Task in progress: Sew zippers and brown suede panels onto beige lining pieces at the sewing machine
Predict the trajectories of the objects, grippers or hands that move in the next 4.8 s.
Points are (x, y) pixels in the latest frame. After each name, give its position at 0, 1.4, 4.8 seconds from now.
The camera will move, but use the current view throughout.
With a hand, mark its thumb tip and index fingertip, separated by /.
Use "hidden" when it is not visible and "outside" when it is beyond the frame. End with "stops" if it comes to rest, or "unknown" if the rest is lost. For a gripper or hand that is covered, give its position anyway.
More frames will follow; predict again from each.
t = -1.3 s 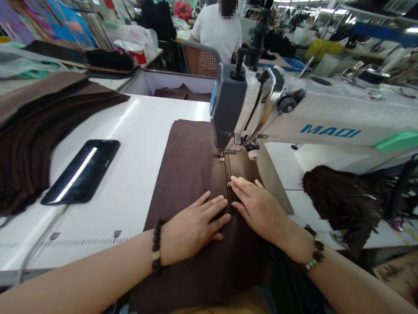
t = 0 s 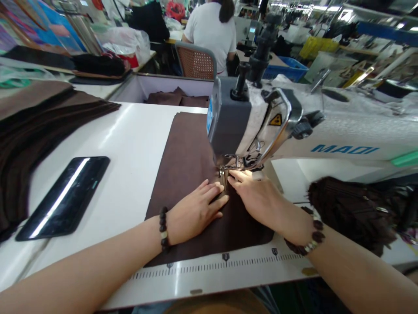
brown suede panel with zipper: (204, 167) (198, 153) (264, 189)
left hand: (221, 212)/(228, 200) (223, 193)/(225, 180) (226, 179)/(226, 177)
right hand: (239, 181)/(227, 177) (232, 176)/(230, 174) (238, 221)/(229, 192)

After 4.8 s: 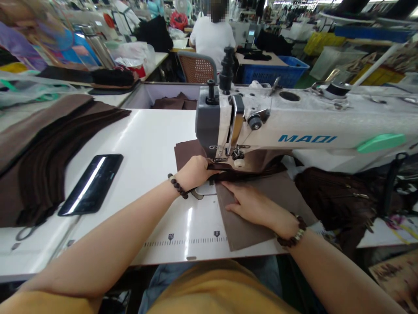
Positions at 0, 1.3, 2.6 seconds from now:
brown suede panel with zipper: (251, 179) (248, 179) (266, 166)
left hand: (218, 170)/(219, 170) (216, 182)/(213, 186) (219, 198)/(215, 175)
right hand: (228, 206)/(222, 182) (261, 216)/(255, 201) (227, 186)/(221, 173)

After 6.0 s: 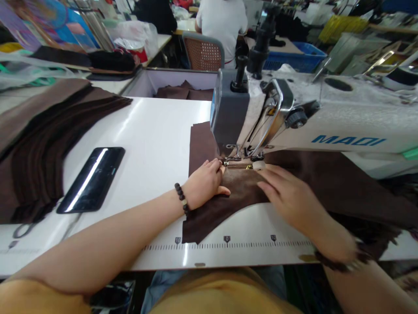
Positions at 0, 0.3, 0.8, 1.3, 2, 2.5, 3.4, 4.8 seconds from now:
brown suede panel with zipper: (278, 162) (278, 166) (280, 167) (281, 166) (279, 167) (287, 169) (253, 212) (258, 225)
left hand: (230, 195)/(224, 171) (231, 195)/(222, 171) (230, 194)/(222, 169) (229, 191)/(223, 169) (228, 186)/(222, 168) (220, 179)/(221, 164) (223, 192)/(229, 179) (162, 275)/(203, 267)
right hand: (252, 182)/(246, 170) (236, 177)/(228, 166) (237, 178)/(229, 167) (236, 176)/(228, 165) (234, 173)/(228, 165) (241, 189)/(244, 169) (236, 189)/(231, 174) (246, 219)/(244, 215)

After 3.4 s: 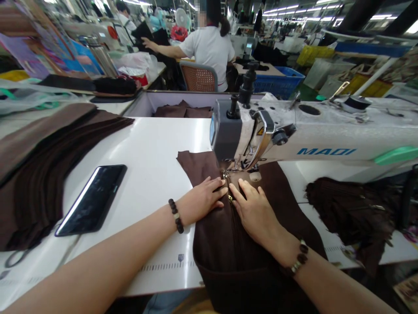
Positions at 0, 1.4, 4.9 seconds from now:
brown suede panel with zipper: (255, 222) (260, 234) (267, 235)
left hand: (224, 204)/(229, 190) (167, 295)/(209, 283) (238, 299)/(237, 296)
right hand: (236, 200)/(230, 186) (248, 229)/(246, 225) (273, 313)/(248, 273)

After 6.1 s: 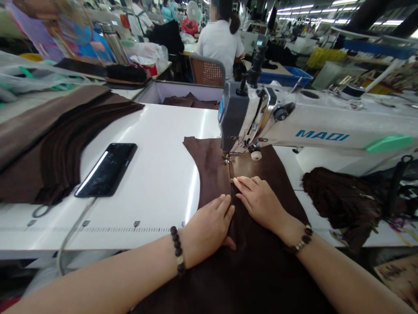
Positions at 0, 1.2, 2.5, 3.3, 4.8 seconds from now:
brown suede panel with zipper: (255, 214) (252, 204) (249, 184) (246, 164) (249, 171)
left hand: (235, 251)/(232, 206) (233, 230)/(230, 193) (232, 237)/(233, 206) (230, 200)/(232, 181) (218, 162)/(219, 160)
right hand: (238, 194)/(233, 181) (233, 181)/(232, 168) (241, 202)/(232, 187) (238, 177)/(232, 165) (234, 196)/(235, 181)

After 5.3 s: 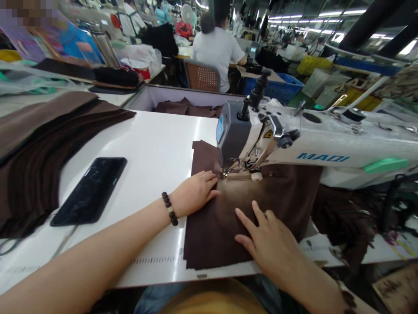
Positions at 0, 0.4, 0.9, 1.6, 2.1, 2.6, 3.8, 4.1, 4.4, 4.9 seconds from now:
brown suede panel with zipper: (251, 205) (250, 204) (250, 205) (249, 205) (250, 204) (249, 201) (249, 198) (248, 199) (247, 198) (205, 258)
left hand: (222, 194)/(219, 183) (231, 202)/(223, 179) (230, 205)/(222, 178) (230, 201)/(221, 178) (229, 200)/(221, 176) (229, 196)/(221, 175) (226, 193)/(222, 174) (224, 192)/(221, 174) (223, 198)/(221, 178) (146, 246)/(168, 219)
right hand: (242, 225)/(241, 203) (233, 191)/(230, 176) (230, 194)/(230, 177) (230, 194)/(231, 177) (230, 193)/(231, 176) (228, 189)/(230, 174) (227, 188)/(231, 174) (227, 190)/(230, 176) (230, 196)/(232, 178) (273, 219)/(272, 188)

